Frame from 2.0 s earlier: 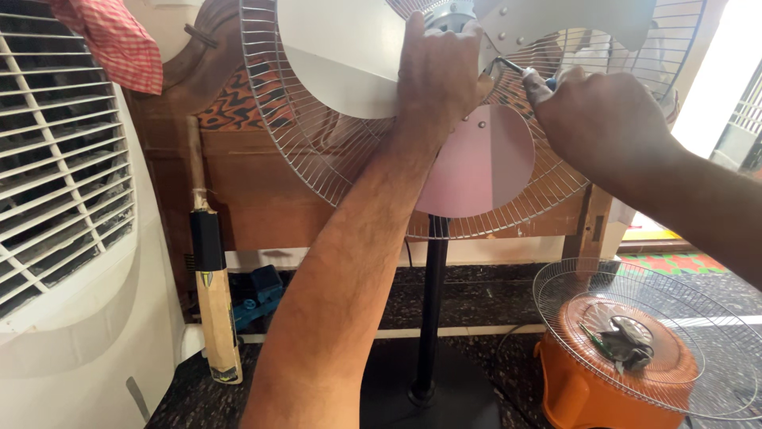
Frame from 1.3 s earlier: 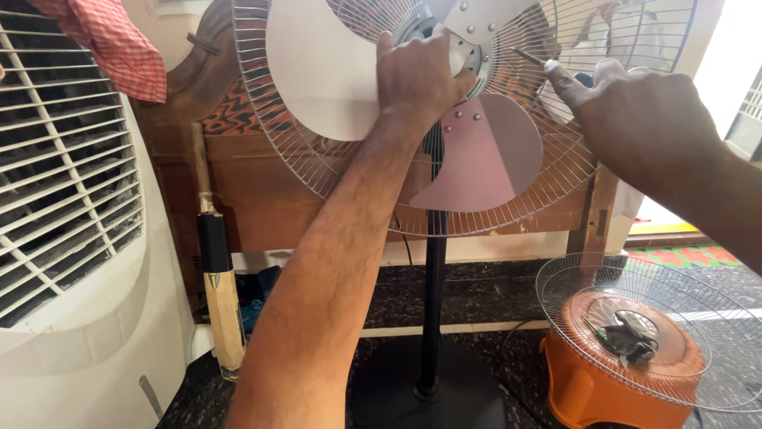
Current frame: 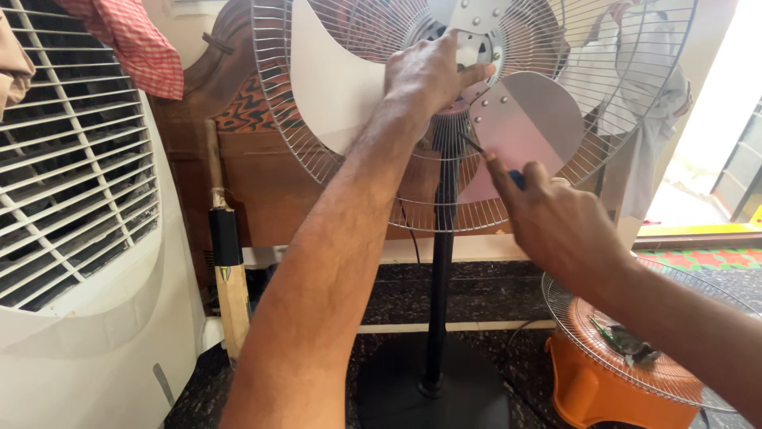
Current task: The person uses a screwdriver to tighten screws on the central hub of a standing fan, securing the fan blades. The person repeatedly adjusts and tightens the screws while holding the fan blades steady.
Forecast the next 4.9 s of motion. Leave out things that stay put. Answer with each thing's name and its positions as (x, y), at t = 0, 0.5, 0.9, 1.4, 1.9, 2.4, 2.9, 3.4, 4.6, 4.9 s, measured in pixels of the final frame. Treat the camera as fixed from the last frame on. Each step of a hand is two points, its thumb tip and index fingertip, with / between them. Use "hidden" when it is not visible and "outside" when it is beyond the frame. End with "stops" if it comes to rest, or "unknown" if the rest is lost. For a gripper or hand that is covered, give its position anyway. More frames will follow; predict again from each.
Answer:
blue and orange screwdriver: (498, 164) (479, 145) (474, 137) (473, 137) (471, 135) (471, 135) (468, 133) (467, 133) stops
three-blade metal fan rotor: (460, 62) (464, 52) stops
left hand: (496, 73)/(453, 41) (502, 59)/(458, 39) (508, 60)/(466, 32) (508, 63)/(465, 34) (507, 64)/(467, 35) stops
right hand: (524, 201)/(499, 154) (499, 186)/(479, 139) (500, 179)/(477, 128) (490, 170)/(476, 130) (489, 171)/(478, 131) (487, 166)/(481, 136) (491, 166)/(473, 125) (487, 163)/(482, 135) stops

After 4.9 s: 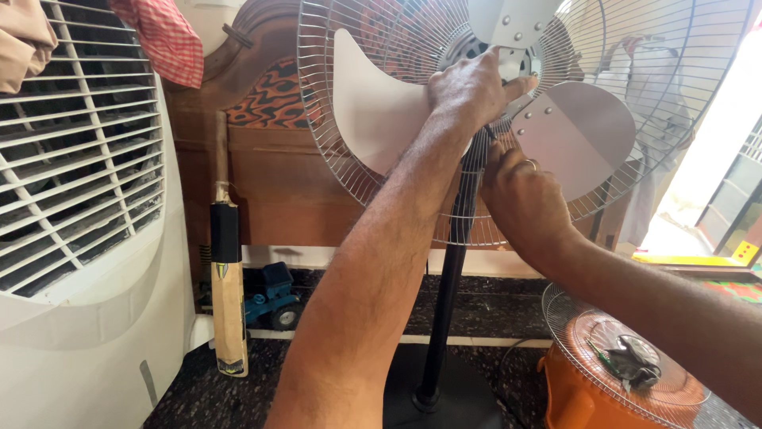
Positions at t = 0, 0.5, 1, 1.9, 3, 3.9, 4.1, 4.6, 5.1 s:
blue and orange screwdriver: (495, 147) (497, 149) (493, 145) (540, 168) (576, 105) (574, 103) (572, 103) stops
left hand: (538, 85)/(497, 54) (539, 86)/(499, 54) (536, 85)/(496, 54) (537, 99)/(494, 61) (523, 103)/(493, 65) stops
right hand: (514, 177)/(515, 157) (512, 176)/(510, 155) (506, 180)/(510, 159) (572, 197)/(530, 150) (601, 136)/(582, 107) (588, 133)/(582, 121) (588, 129)/(573, 96) (583, 136)/(565, 95) (589, 133)/(564, 95)

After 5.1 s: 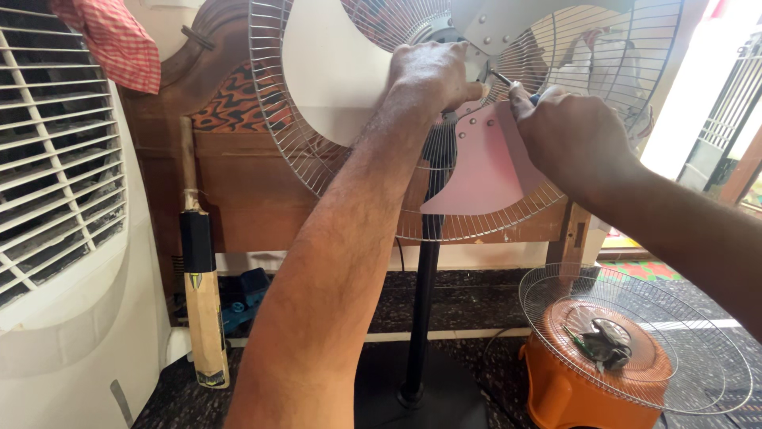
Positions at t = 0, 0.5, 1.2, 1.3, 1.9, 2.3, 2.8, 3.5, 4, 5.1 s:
blue and orange screwdriver: (523, 93) (543, 94) (583, 80) (590, 50) (515, 35) (489, 34) (485, 32) (475, 32) (476, 33) (492, 56)
three-blade metal fan rotor: (464, 70) (463, 75) (452, 84) (451, 88) (451, 82) (445, 85) (450, 84) (452, 81) (455, 79) (448, 85)
left hand: (484, 95)/(459, 50) (477, 104)/(455, 65) (442, 131)/(414, 99) (452, 119)/(412, 91) (468, 75)/(452, 82) (461, 78)/(464, 82) (463, 74)/(467, 84) (466, 72)/(468, 80) (468, 76)/(466, 87) (464, 79)/(458, 85)
right hand: (546, 122)/(520, 86) (558, 119)/(545, 92) (630, 131)/(597, 86) (622, 83)/(607, 46) (551, 45)/(512, 33) (521, 55)/(513, 52) (514, 55)/(504, 39) (506, 54)/(494, 36) (506, 58)/(512, 62) (504, 83)/(511, 39)

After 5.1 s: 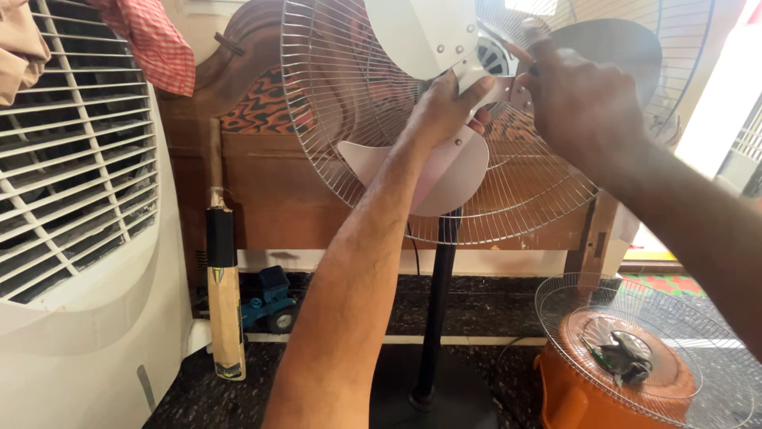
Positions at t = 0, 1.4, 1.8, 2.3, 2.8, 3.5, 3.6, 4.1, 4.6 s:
blue and orange screwdriver: (522, 55) (482, 199) (484, 216) (482, 222) (479, 236) (478, 237) (478, 238) (482, 239) (487, 243)
left hand: (491, 78)/(484, 84) (487, 131)/(437, 84) (471, 185)/(430, 114) (435, 176)/(395, 108) (422, 175)/(389, 110) (390, 176)/(347, 102) (376, 168)/(335, 98) (427, 184)/(415, 134) (495, 223)/(520, 193)
right hand: (533, 82)/(542, 37) (497, 236)/(486, 192) (491, 248)/(473, 216) (487, 255)/(473, 224) (490, 264)/(473, 229) (486, 267)/(474, 232) (486, 267)/(474, 231) (484, 264)/(475, 230) (480, 263)/(479, 241)

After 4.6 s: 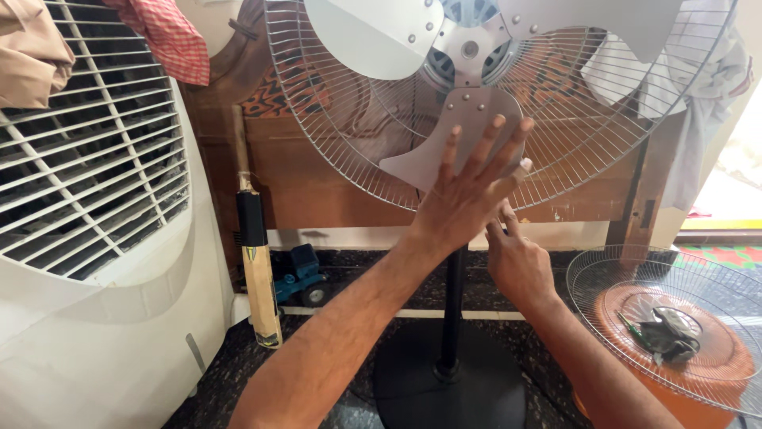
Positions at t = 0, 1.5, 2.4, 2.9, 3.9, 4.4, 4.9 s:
blue and orange screwdriver: (502, 219) (501, 186) (515, 129) (498, 124) (488, 163) (440, 175) (427, 168)
left hand: (508, 198)/(532, 164) (454, 223)/(461, 180) (483, 243)/(493, 161) (498, 223)/(493, 153) (484, 197)/(482, 165) (435, 198)/(441, 183) (422, 192)/(427, 172)
right hand: (494, 241)/(493, 218) (519, 204)/(498, 176) (523, 167)/(516, 114) (510, 158)/(501, 115) (471, 184)/(476, 172) (544, 82)/(555, 38) (528, 110)/(532, 67)

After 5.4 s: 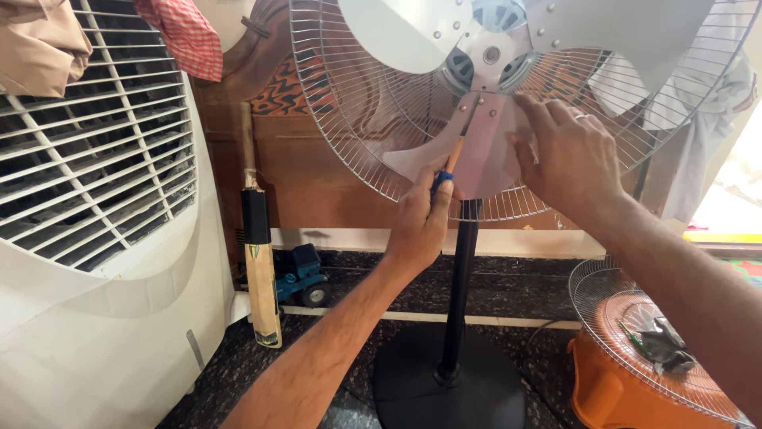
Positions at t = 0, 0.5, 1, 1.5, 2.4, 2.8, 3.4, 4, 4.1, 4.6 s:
blue and orange screwdriver: (454, 157) (457, 153) (442, 130) (397, 86) (410, 77) (414, 78) (416, 76) stops
left hand: (449, 182)/(451, 159) (449, 182)/(452, 157) (439, 154)/(433, 138) (393, 105)/(386, 89) (409, 86)/(404, 69) (415, 83)/(412, 67) (417, 83)/(414, 66) (418, 81)/(416, 65) (422, 78)/(419, 61) (423, 83)/(421, 69)
right hand: (514, 138)/(522, 96) (513, 121)/(508, 96) (515, 68)/(537, 21) (498, 70)/(470, 44) (488, 74)/(480, 62) (495, 66)/(471, 52) (496, 69)/(471, 51) (494, 63)/(470, 50) (494, 62)/(469, 49) (495, 59)/(462, 44)

